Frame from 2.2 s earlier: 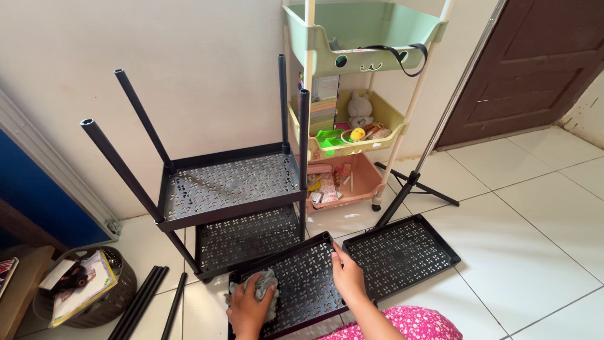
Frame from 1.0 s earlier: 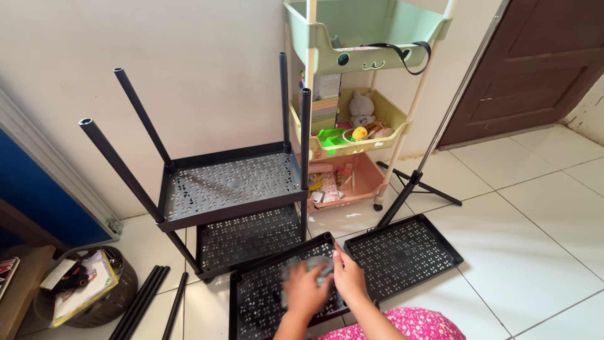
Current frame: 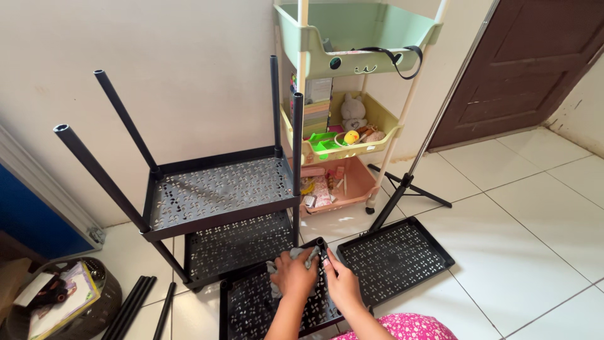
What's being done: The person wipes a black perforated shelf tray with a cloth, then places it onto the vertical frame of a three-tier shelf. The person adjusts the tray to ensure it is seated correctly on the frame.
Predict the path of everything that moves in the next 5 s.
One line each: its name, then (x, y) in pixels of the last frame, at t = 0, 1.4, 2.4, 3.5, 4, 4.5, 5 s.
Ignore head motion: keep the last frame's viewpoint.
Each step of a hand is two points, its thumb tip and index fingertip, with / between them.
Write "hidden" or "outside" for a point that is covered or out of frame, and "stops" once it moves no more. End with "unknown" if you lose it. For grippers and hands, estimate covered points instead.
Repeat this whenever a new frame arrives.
gray cloth: (292, 264) (260, 287) (228, 294) (216, 307) (214, 310) stops
left hand: (316, 260)/(311, 251) (274, 276)/(268, 268) (250, 280)/(243, 280) (241, 297)/(238, 297) (238, 296)/(232, 295) (243, 297)/(235, 301) (231, 300)/(222, 286)

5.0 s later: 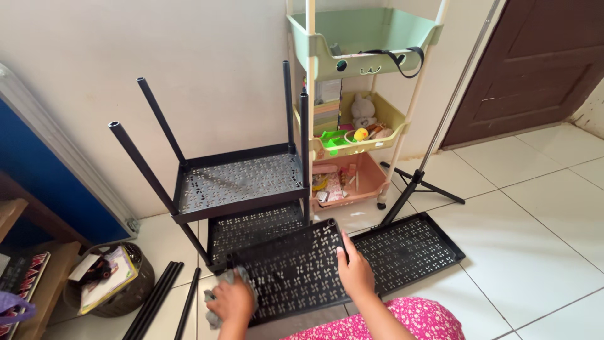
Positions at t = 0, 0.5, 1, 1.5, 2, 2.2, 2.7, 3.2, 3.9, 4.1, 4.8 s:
black perforated shelf tray: (288, 271) (298, 263) (319, 255) (333, 234) (310, 243) (308, 246) (311, 244) (320, 247) (315, 249) (315, 250) (363, 264)
gray cloth: (226, 291) (229, 234) (301, 217) (291, 197) (337, 206) (331, 210) (334, 208) (297, 207) (271, 233) (271, 245) (345, 256)
left hand: (245, 283)/(237, 270) (257, 244)/(273, 221) (332, 233)/(342, 215) (322, 217)/(330, 200) (375, 223)/(363, 213) (368, 224)/(356, 216) (374, 224)/(362, 218) (333, 217)/(325, 204) (269, 209)/(274, 208) (273, 218)/(278, 219) (353, 229)/(341, 225)
right hand: (340, 251)/(344, 232) (335, 250)/(357, 225) (358, 231)/(354, 224) (366, 221)/(366, 213) (334, 244)/(344, 228) (339, 249)/(340, 234) (338, 246)/(344, 229) (350, 242)/(353, 220) (349, 233)/(358, 212) (354, 231)/(362, 227) (389, 238)/(393, 237)

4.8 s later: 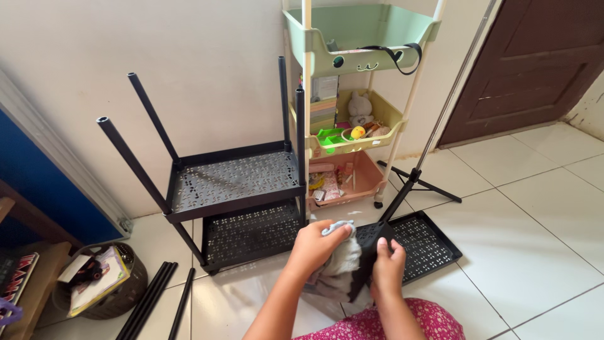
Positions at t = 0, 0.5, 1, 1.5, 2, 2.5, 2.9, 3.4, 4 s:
black perforated shelf tray: (359, 264) (339, 271) (298, 283) (305, 278) (297, 279) (298, 279) (297, 281) (299, 279) (306, 273)
gray cloth: (340, 257) (332, 251) (319, 241) (279, 266) (323, 250) (326, 244) (332, 257) (325, 279) (269, 289)
left hand: (347, 229)/(336, 225) (333, 219)/(326, 223) (346, 231)/(326, 221) (280, 248)/(271, 246) (333, 245)/(320, 235) (336, 235)/(324, 226) (342, 265)/(335, 250) (334, 294)/(332, 277) (281, 293)/(271, 283)
right hand: (384, 238)/(388, 237) (385, 234)/(382, 230) (348, 239)/(341, 237) (340, 237)/(339, 234) (342, 238)/(343, 236) (343, 240)/(342, 236) (346, 242)/(343, 240) (346, 240)/(344, 239) (350, 238)/(348, 237)

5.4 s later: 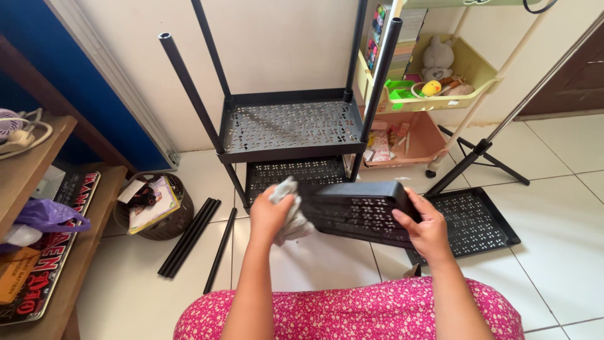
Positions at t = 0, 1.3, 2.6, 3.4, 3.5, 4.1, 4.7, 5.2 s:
black perforated shelf tray: (351, 213) (352, 216) (348, 223) (389, 207) (388, 205) (361, 203) (372, 213) (368, 221)
gray cloth: (290, 212) (281, 222) (317, 180) (411, 171) (415, 188) (403, 192) (342, 173) (329, 172)
left hand: (290, 199)/(286, 190) (288, 199)/(282, 200) (349, 221)/(362, 200) (440, 194)/(446, 169) (452, 208)/(440, 181) (432, 210)/(435, 197) (357, 157)/(342, 149) (363, 181)/(323, 152)
right hand: (395, 211)/(404, 189) (410, 211)/(412, 214) (397, 214)/(414, 192) (399, 212)/(421, 193) (404, 214)/(418, 194) (395, 212)/(403, 194) (390, 212)/(401, 201) (367, 240)/(382, 224)

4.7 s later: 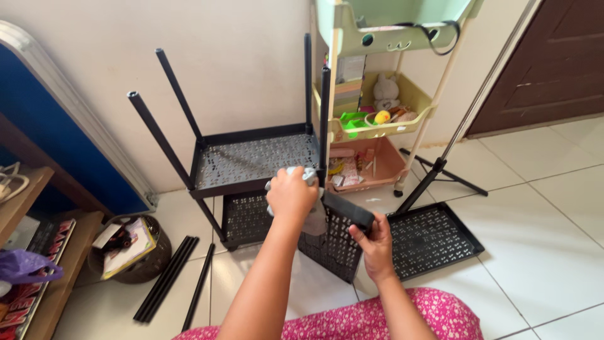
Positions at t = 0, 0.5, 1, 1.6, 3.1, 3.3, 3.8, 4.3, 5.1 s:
black perforated shelf tray: (335, 231) (330, 240) (326, 226) (312, 239) stops
gray cloth: (304, 196) (290, 197) (255, 214) (241, 258) stops
left hand: (315, 181)/(302, 175) (321, 202)/(284, 180) (267, 207)/(256, 189) (251, 255)/(240, 239) stops
right hand: (351, 229)/(361, 218) (331, 258)/(342, 241) (371, 227)/(380, 211) (376, 223)/(382, 218) (375, 225)/(378, 220) unknown

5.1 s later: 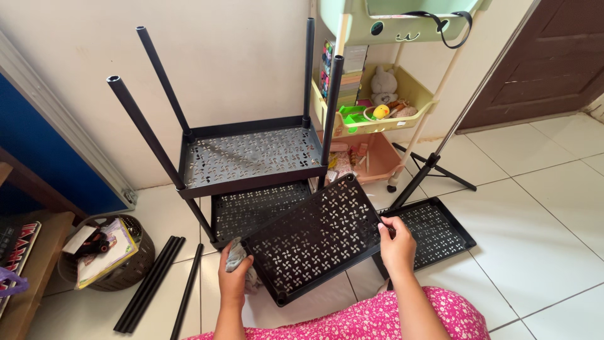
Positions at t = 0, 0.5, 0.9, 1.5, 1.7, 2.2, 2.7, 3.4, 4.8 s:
black perforated shelf tray: (312, 239) (317, 243) (319, 247) (302, 255) (301, 256) (306, 257) (304, 253) (303, 254) (299, 245)
gray cloth: (241, 262) (240, 259) (287, 239) (304, 217) (310, 218) (310, 223) (311, 220) (306, 223) (317, 223)
left hand: (250, 257)/(237, 240) (252, 253)/(240, 242) (282, 218)/(277, 213) (324, 201)/(314, 199) (322, 202)/(306, 204) (320, 199)/(312, 200) (332, 214)/(325, 202) (326, 212)/(318, 201) (355, 231)/(351, 214)
right hand: (381, 224)/(384, 220) (379, 216)/(386, 213) (362, 220)/(369, 213) (348, 228)/(352, 213) (347, 230)/(351, 214) (347, 230)/(352, 214) (348, 229)/(353, 212) (345, 230)/(347, 212) (357, 220)/(360, 206)

